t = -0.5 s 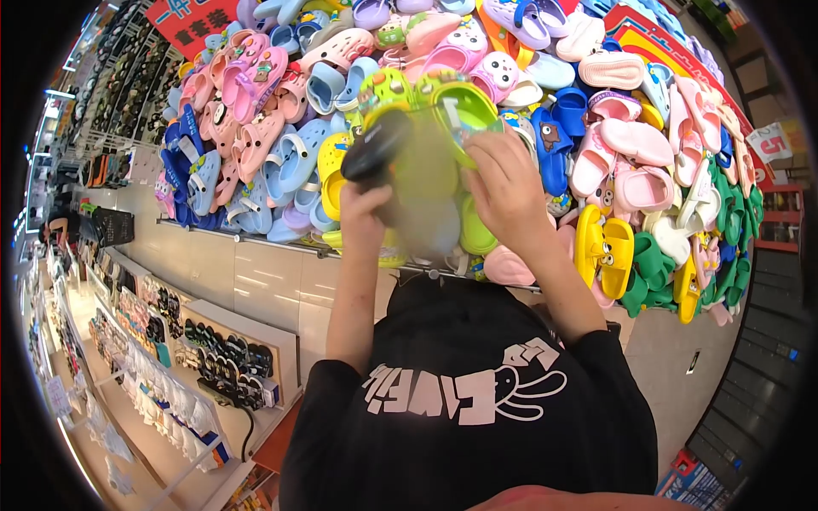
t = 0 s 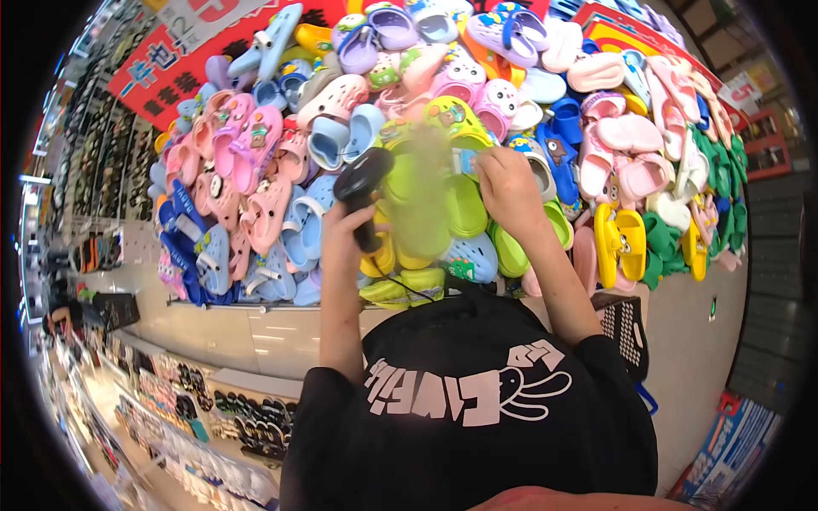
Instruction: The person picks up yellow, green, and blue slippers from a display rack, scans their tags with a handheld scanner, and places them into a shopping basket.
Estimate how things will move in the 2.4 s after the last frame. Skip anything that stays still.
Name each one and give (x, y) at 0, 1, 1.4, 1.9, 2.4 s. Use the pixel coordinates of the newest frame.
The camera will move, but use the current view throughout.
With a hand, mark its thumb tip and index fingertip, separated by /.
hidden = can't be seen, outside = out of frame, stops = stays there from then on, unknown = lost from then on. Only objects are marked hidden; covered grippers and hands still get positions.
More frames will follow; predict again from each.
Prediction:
black handheld barcode scanner: (362, 187) (376, 199) (386, 191) (368, 211) (438, 193)
left hand: (369, 208)/(368, 186) (377, 224)/(390, 197) (390, 213)/(405, 192) (365, 223)/(382, 200) (436, 220)/(441, 200)
right hand: (482, 174)/(482, 170) (446, 219)/(441, 206) (482, 199)/(484, 189) (475, 170)/(484, 160) (461, 219)/(457, 194)

